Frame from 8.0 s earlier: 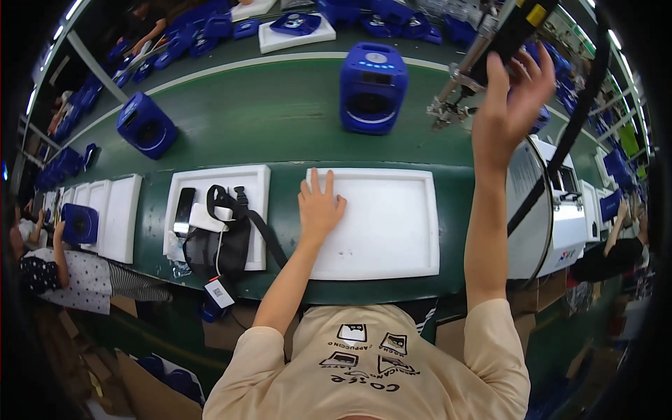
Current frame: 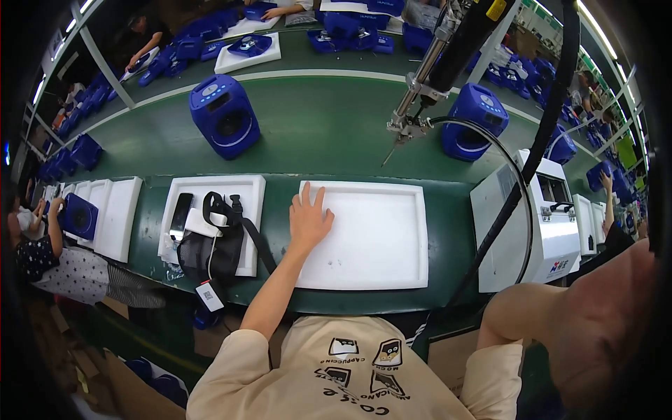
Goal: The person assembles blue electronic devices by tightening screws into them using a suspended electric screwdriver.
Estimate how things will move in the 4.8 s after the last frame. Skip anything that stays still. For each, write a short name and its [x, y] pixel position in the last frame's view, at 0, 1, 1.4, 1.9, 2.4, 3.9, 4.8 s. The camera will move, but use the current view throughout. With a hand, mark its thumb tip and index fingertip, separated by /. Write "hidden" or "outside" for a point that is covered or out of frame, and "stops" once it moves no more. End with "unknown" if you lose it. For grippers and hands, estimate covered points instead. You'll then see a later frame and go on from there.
suspended electric screwdriver: [452, 58] [460, 44] [477, 79] [529, 131] [524, 116] hidden [561, 182]
blue portable speaker: [225, 117] [230, 100] [280, 98] [475, 228] [430, 213] [425, 234] [433, 237]
left hand: [327, 210]/[321, 188] [223, 92]/[208, 124] [223, 95]/[222, 98] [343, 183]/[340, 158] [368, 196]/[363, 172] [369, 190]/[364, 171] [368, 189]/[362, 170]

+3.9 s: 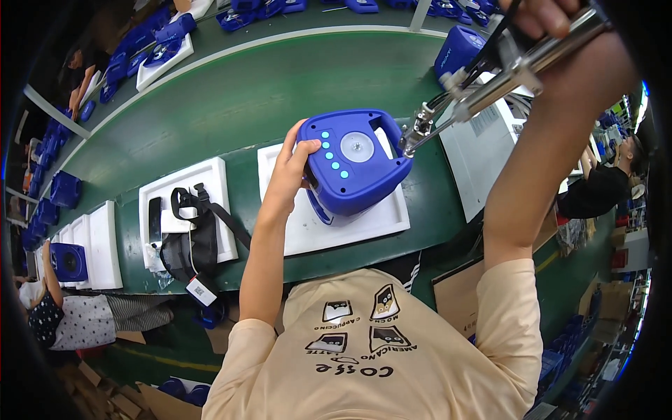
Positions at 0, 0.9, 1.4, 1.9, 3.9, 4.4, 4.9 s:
suspended electric screwdriver: hidden [511, 70] [514, 80] outside hidden hidden hidden
blue portable speaker: [354, 163] [361, 164] [358, 167] [342, 165] [339, 170] [346, 166] [353, 164]

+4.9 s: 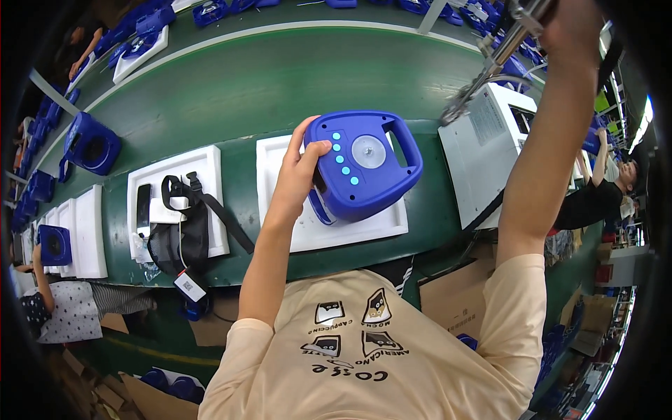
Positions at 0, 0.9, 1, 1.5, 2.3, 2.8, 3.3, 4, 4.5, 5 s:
suspended electric screwdriver: hidden [514, 50] [519, 51] [528, 42] [484, 9] outside outside outside outside outside
blue portable speaker: [363, 166] [349, 189] [350, 189] [321, 47] stops
blue portable speaker: [91, 145] [91, 145] [91, 145] [91, 145] [91, 145] [91, 145] [91, 145] [101, 133] [117, 123] [278, 164]
left hand: [327, 142]/[320, 121] [311, 221]/[291, 164] [303, 207]/[283, 157] [280, 26]/[270, 32] [304, 149]/[303, 140] [273, 208]/[270, 191] [111, 135]/[103, 150] [97, 121]/[94, 152] [110, 141]/[105, 138] [226, 157]/[212, 125]

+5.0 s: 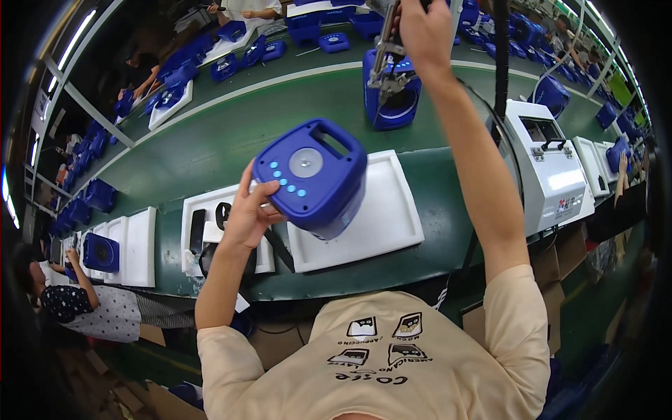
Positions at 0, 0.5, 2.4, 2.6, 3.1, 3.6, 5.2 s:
suspended electric screwdriver: [404, 21] [456, 39] [464, 71] [461, 78] [451, 93] [403, 35] [407, 58]
blue portable speaker: [312, 178] [370, 174] [364, 179] stops
left hand: [277, 182]/[264, 156] [332, 170]/[321, 146] [330, 166]/[322, 145] [331, 165]/[323, 144] [332, 165]/[324, 145] stops
right hand: outside outside outside outside [507, 27]/[475, 43] outside outside

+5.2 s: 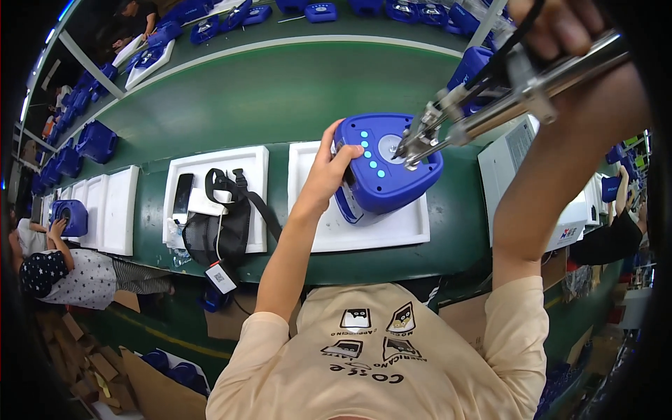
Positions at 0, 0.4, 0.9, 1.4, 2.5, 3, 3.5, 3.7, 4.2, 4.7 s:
suspended electric screwdriver: [520, 68] [504, 102] [479, 118] [566, 59] [504, 38] [486, 17] [465, 6] stops
blue portable speaker: [386, 166] [381, 168] [376, 168] [380, 170] [345, 77] [397, 77] stops
left hand: [355, 148]/[341, 125] [358, 148]/[343, 125] [357, 149]/[343, 125] [352, 152]/[336, 125] [343, 38]/[305, 53] [361, 134]/[334, 111] [374, 226]/[375, 209] [385, 226]/[385, 210] [379, 243]/[386, 229] [333, 259]/[332, 241]

